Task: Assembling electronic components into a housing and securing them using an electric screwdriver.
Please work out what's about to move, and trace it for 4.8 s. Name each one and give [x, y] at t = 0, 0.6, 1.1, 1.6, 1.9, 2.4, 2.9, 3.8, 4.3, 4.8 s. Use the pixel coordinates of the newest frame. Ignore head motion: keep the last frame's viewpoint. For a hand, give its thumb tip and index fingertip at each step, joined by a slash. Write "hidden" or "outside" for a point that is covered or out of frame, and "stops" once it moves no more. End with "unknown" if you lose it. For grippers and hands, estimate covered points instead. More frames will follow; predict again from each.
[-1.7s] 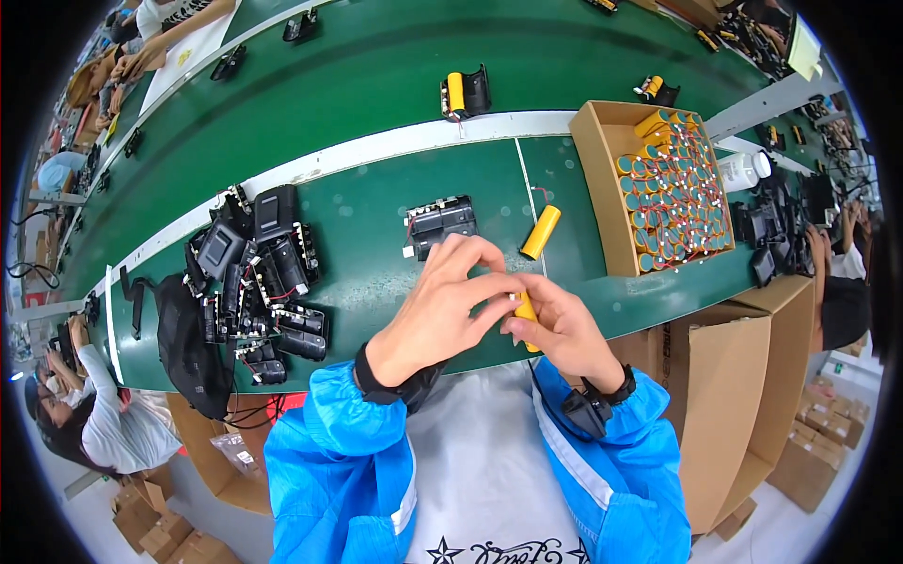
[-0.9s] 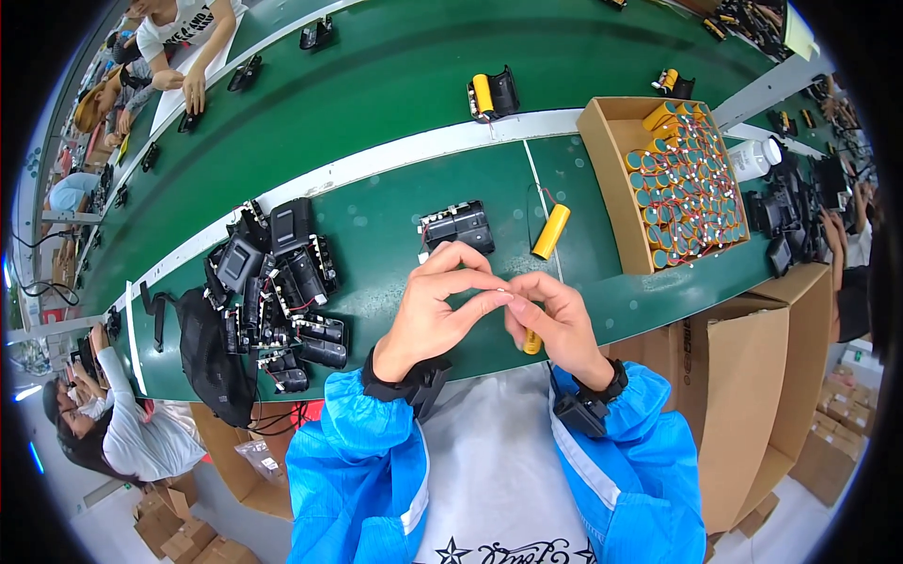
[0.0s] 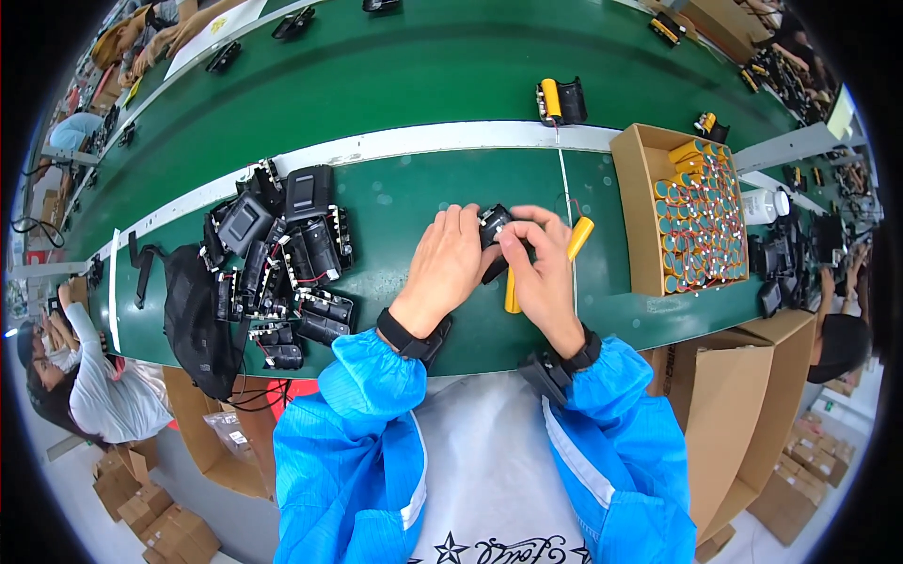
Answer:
black plastic housing: [490, 233] [491, 233] [492, 232] [486, 241] [485, 243] [477, 235] [466, 234] [474, 229] [474, 229] [509, 241]
yellow battery with wires: [514, 289] [496, 291] [503, 284] [524, 274] [523, 237] [476, 239] [465, 229] [471, 227] [477, 224] [502, 224]
left hand: [492, 247]/[475, 213] [484, 248]/[476, 226] [490, 246]/[478, 226] [490, 257]/[472, 224] [493, 260]/[475, 231] [483, 265]/[469, 225] [459, 273]/[465, 247] [439, 279]/[458, 250] [468, 246]/[454, 215] [485, 234]/[461, 217]
right hand: [503, 239]/[500, 237] [491, 234]/[490, 230] [500, 237]/[505, 221] [540, 285]/[530, 264] [536, 253]/[538, 226] [491, 265]/[492, 238] [482, 258]/[489, 220] [466, 269]/[486, 202] [474, 265]/[484, 202] [554, 236]/[569, 211]

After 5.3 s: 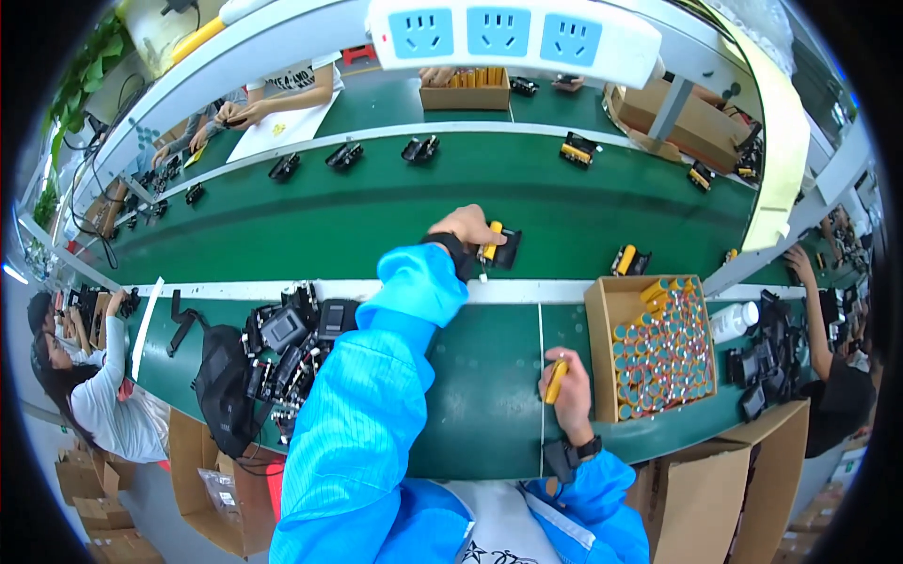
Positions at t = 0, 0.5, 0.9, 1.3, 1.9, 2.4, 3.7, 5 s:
black plastic housing: [419, 149] [427, 154] [497, 277] [496, 363] [476, 368] [476, 368] [497, 371] [492, 370]
yellow battery with wires: [556, 382] [551, 395] [551, 394] [533, 433] [516, 459] [518, 454] [523, 440] [504, 433]
left hand: [492, 230]/[474, 230] [427, 170]/[423, 159] [479, 294]/[479, 283] [492, 389]/[491, 379] [515, 436]/[518, 430] [501, 426]/[502, 421] [493, 368]/[478, 329] [494, 408]/[495, 392]
right hand: [559, 364]/[551, 360] [548, 387]/[540, 388] [556, 369]/[538, 374] [534, 404]/[512, 408] [525, 437]/[502, 445] [512, 434]/[505, 434] [536, 415]/[535, 414] [504, 414]/[499, 414]

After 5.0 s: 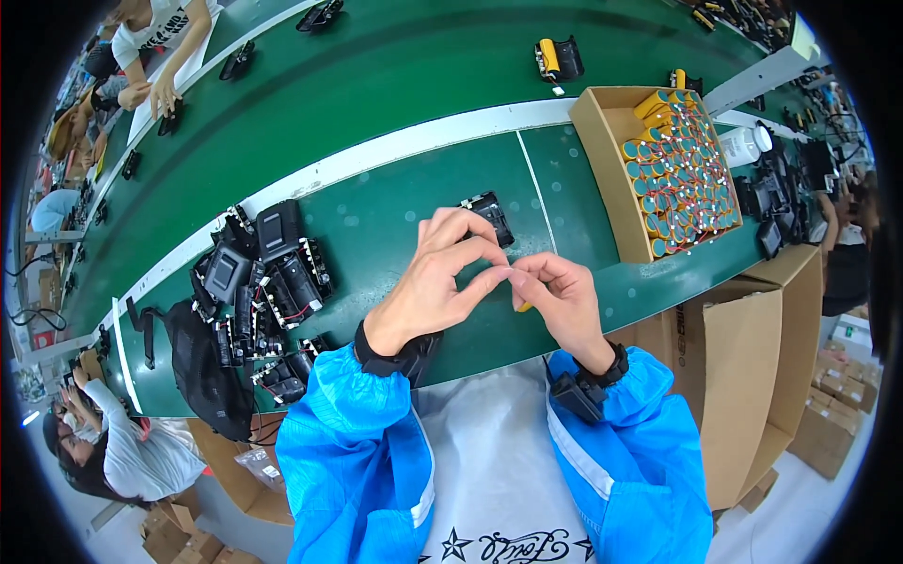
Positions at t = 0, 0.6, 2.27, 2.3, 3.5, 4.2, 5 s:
yellow battery with wires: [523, 300] [526, 255] [510, 282] [510, 282] [534, 223] [499, 225] [494, 229]
left hand: [500, 271]/[496, 250] [472, 260]/[466, 203] [475, 249]/[466, 213] [475, 249]/[466, 213] [485, 248]/[466, 220] [468, 258]/[472, 223] [466, 260]/[472, 231]
right hand: [515, 274]/[508, 276] [496, 237]/[500, 229] [483, 228]/[486, 223] [484, 227]/[486, 223] [525, 243]/[528, 215] [483, 250]/[480, 222] [480, 252]/[482, 216]

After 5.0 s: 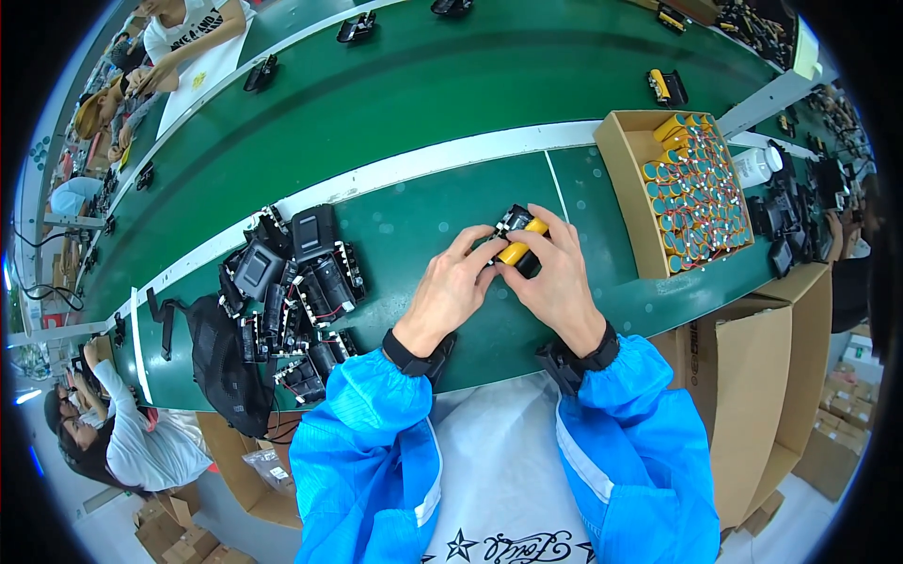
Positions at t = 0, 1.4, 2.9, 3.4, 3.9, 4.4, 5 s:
black plastic housing: [515, 240] [500, 240] [491, 94] [530, 79] stops
yellow battery with wires: [522, 241] [499, 240] [479, 82] [520, 75] stops
black plastic housing: [357, 27] [357, 27] [357, 27] [427, 3] [435, 19] [530, 167] [484, 228]
yellow battery with wires: hidden hidden hidden [670, 227] [669, 222] [725, 159] [679, 207]
left hand: [494, 270]/[501, 242] [500, 252]/[484, 219] [472, 121]/[445, 122] [423, 40]/[419, 20] [433, 33]/[431, 28] [509, 186]/[507, 180] [509, 257]/[499, 235]
right hand: [508, 264]/[512, 229] [502, 262]/[504, 221] [632, 169]/[635, 157] [689, 224]/[702, 196] [666, 220]/[676, 182] [743, 153]/[721, 124] [688, 166]/[651, 149]

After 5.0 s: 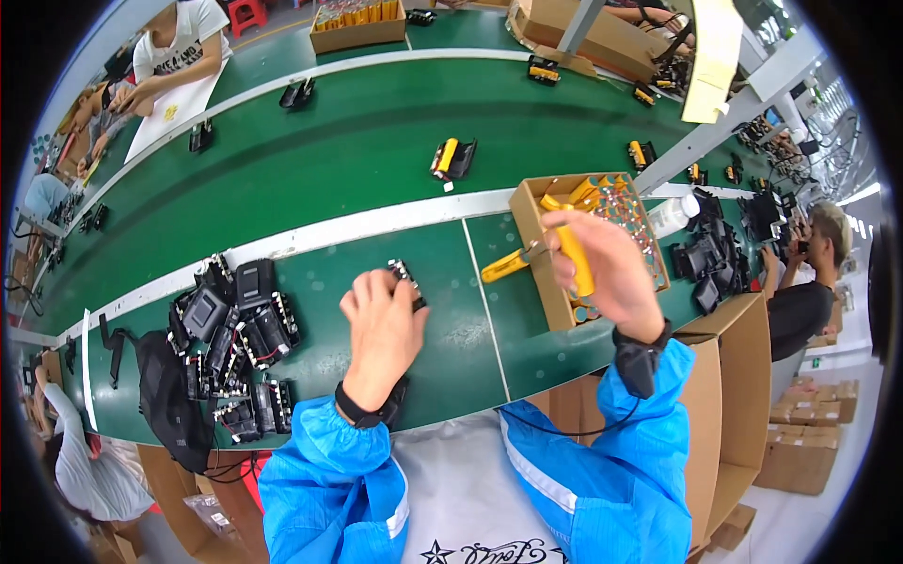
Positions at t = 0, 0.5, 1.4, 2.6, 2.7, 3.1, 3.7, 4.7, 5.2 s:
black plastic housing: [404, 288] [391, 295] [409, 286] [429, 316] [428, 318] [423, 326] [429, 313] [443, 304] [444, 303]
yellow battery with wires: [574, 261] [568, 324] [488, 380] [462, 353] [462, 352] [460, 358] [459, 329] [461, 351] [460, 336]
yellow battery with wires: [505, 265] [508, 292] stops
left hand: [427, 314]/[418, 294] [503, 310]/[509, 290] [412, 319]/[426, 282] [412, 323]/[406, 315] [413, 327]/[405, 320] [415, 345]/[405, 333] [419, 329]/[403, 297] [425, 322]/[414, 303] [427, 318]/[411, 293]
right hand: [581, 224]/[550, 212] [558, 288]/[545, 285] [499, 339]/[488, 344] [439, 311]/[434, 316] [438, 311]/[433, 315] [432, 315]/[431, 319] [434, 310]/[435, 306] [435, 299]/[435, 296] [453, 346]/[454, 330]

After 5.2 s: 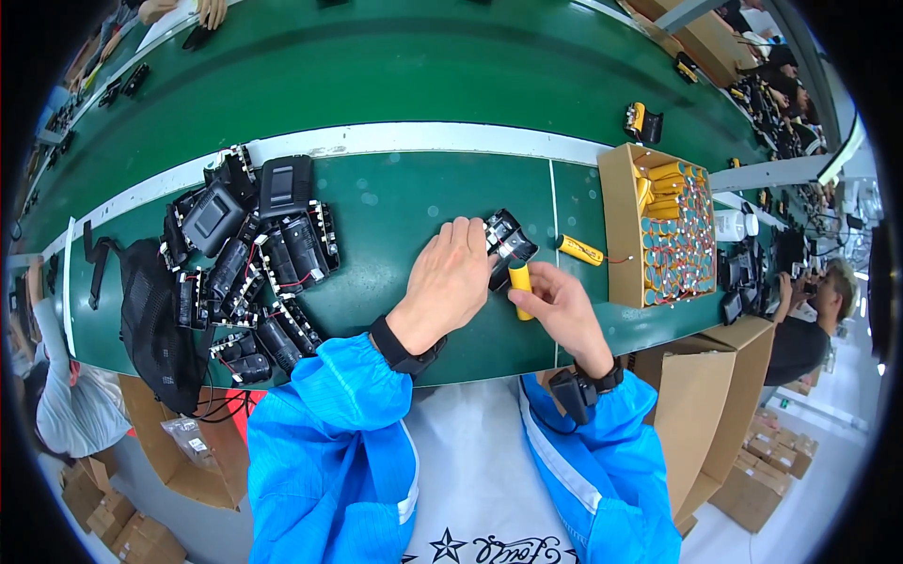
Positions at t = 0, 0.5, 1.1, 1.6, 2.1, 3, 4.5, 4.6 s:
black plastic housing: [504, 247] [506, 245] [502, 236] [497, 238] [492, 235] [492, 86] [548, 81] [548, 81]
yellow battery with wires: [521, 289] [549, 246] [511, 239] [504, 235] [494, 231] [484, 75] [542, 74] [542, 74]
yellow battery with wires: [581, 251] [581, 251] [581, 251] [581, 251] [581, 251] [617, 287] [574, 310] [566, 306]
left hand: [491, 262]/[478, 230] [493, 261]/[480, 229] [472, 269]/[475, 232] [448, 265]/[469, 242] [480, 244]/[480, 215] [477, 58]/[455, 54] [570, 260]/[562, 257] [565, 272]/[565, 263]
right hand: [513, 299]/[514, 281] [540, 262]/[546, 237] [493, 263]/[496, 239] [483, 258]/[503, 223] [478, 260]/[497, 218] [595, 297]/[610, 268] [568, 274]/[553, 272] [564, 274]/[548, 272]

